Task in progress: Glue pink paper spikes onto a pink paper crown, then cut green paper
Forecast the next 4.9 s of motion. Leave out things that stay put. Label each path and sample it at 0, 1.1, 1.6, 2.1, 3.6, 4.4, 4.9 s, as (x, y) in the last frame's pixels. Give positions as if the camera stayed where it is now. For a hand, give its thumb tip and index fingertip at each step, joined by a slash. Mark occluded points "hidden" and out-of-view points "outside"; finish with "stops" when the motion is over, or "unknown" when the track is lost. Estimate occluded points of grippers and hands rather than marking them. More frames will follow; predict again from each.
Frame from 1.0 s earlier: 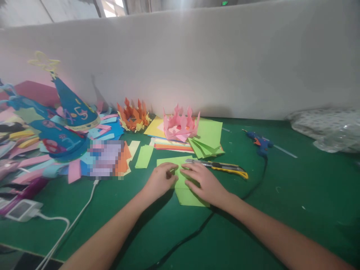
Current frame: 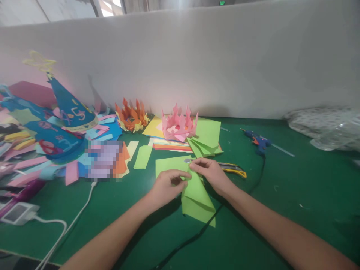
folded green paper sheet: (196, 197) (199, 198) (196, 197) (182, 185) stops
left hand: (186, 183)/(191, 178) (188, 185)/(191, 181) (184, 183)/(189, 179) (173, 172)/(176, 172) (176, 191)/(175, 173) (175, 190)/(175, 173) (177, 182)/(173, 172)
right hand: (189, 165)/(191, 166) (190, 163)/(189, 163) (192, 162)/(188, 161) (184, 182)/(175, 177) (183, 185)/(173, 179) stops

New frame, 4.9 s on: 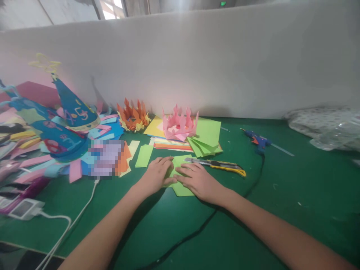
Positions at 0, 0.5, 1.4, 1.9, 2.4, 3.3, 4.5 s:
folded green paper sheet: (181, 184) (182, 183) (186, 181) (187, 181) (190, 179) (189, 186) (179, 188)
left hand: (178, 180)/(174, 170) (178, 181)/(177, 162) (178, 171)/(179, 162) (177, 169)/(176, 165) (186, 170)/(190, 170) (169, 160)/(177, 163) (178, 173)/(181, 172)
right hand: (183, 184)/(175, 179) (179, 176)/(178, 173) (200, 178)/(199, 185) (198, 177)/(196, 170) (198, 173)/(195, 174) (200, 175)/(193, 178) (193, 185)/(188, 187)

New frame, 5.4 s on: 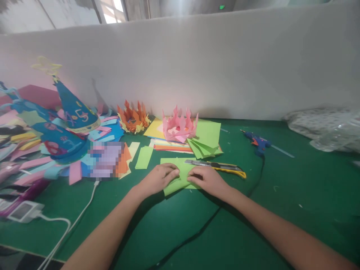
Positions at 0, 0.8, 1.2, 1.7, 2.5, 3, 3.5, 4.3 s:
left hand: (179, 172)/(181, 178) (179, 179)/(181, 174) (178, 178)/(182, 179) (179, 178)/(184, 179) (178, 179)/(185, 178) (177, 185)/(185, 178) stops
right hand: (188, 178)/(188, 180) (183, 174)/(189, 176) (183, 174)/(190, 176) (187, 182)/(183, 183) (187, 187)/(178, 185) (191, 183)/(183, 184) (196, 182)/(187, 183) (194, 186)/(185, 184)

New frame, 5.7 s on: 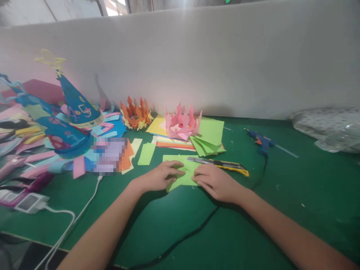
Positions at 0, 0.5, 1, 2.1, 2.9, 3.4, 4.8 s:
yellow utility knife: (221, 164) (216, 162) (217, 168) (215, 172) (212, 175) (209, 176) (205, 177)
left hand: (176, 179)/(187, 175) (178, 184)/(187, 175) (179, 184)/(188, 175) (174, 178)/(189, 172) (173, 177)/(189, 172) (173, 178)/(189, 172) (165, 180)/(184, 176)
right hand: (198, 182)/(192, 183) (215, 166)/(212, 164) (212, 171)/(203, 167) (212, 174)/(197, 175) (209, 177)/(195, 178) (207, 178)/(194, 180) (200, 182)/(189, 183)

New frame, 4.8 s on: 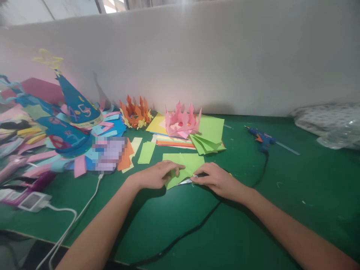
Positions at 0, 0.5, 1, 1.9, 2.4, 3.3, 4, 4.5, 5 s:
folded green paper sheet: (181, 175) (181, 175) (180, 176) (181, 176) (182, 174) (182, 173) (185, 173) (196, 146) (207, 144)
yellow utility knife: (205, 175) (203, 175) (204, 176) (202, 181) (218, 163) (223, 162) stops
narrow green paper strip: hidden hidden hidden hidden (172, 186) (172, 186) (172, 185) (167, 159) (150, 149)
left hand: (165, 178)/(183, 175) (170, 186)/(184, 178) (166, 183)/(187, 176) (174, 179)/(185, 175) (178, 183)/(184, 167) (178, 182)/(186, 177) (178, 181)/(182, 178) (164, 157)/(169, 153) (145, 152)/(149, 148)
right hand: (200, 181)/(188, 181) (199, 181)/(188, 181) (200, 181)/(188, 182) (203, 185)/(191, 186) (216, 164)/(211, 161) (197, 182)/(185, 177) (198, 176)/(186, 170) (215, 159)/(205, 149) (213, 160)/(206, 151)

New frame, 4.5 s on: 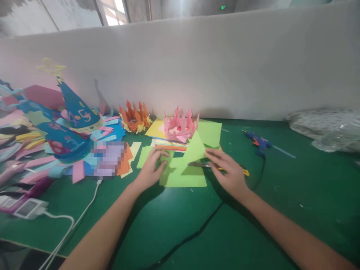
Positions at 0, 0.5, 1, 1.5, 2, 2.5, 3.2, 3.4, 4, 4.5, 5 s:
folded green paper sheet: (195, 151) (206, 148) stops
yellow utility knife: (220, 167) (220, 167) (219, 166) (229, 166) stops
stack of green paper sheets: (182, 173) (182, 173) (182, 172) (183, 181) (183, 181) (184, 182) (170, 182) stops
green paper sheet: (182, 173) (182, 173) (182, 172) (183, 181) (183, 181) (184, 182) (188, 184) (191, 184) (186, 184) (189, 186) (188, 187)
narrow green paper strip: (166, 164) (149, 154) (146, 157) stops
left hand: (163, 162)/(168, 157) (144, 156)/(148, 153) (175, 182)/(173, 161) (171, 187)/(175, 160) (174, 183)/(176, 159) (178, 180)/(177, 162) (174, 164)/(171, 162) (177, 166)/(174, 164) (176, 161)/(173, 162) (178, 163)/(170, 160) (180, 165)/(170, 160)
right hand: (213, 163)/(203, 153) (212, 164)/(204, 155) (216, 168)/(213, 166) (209, 173)/(204, 171) (194, 190)/(189, 172) (197, 181)/(189, 166) (201, 170)/(198, 159) (198, 170)/(194, 160) (189, 182)/(183, 178) (184, 174)/(179, 179) (181, 174)/(192, 177)

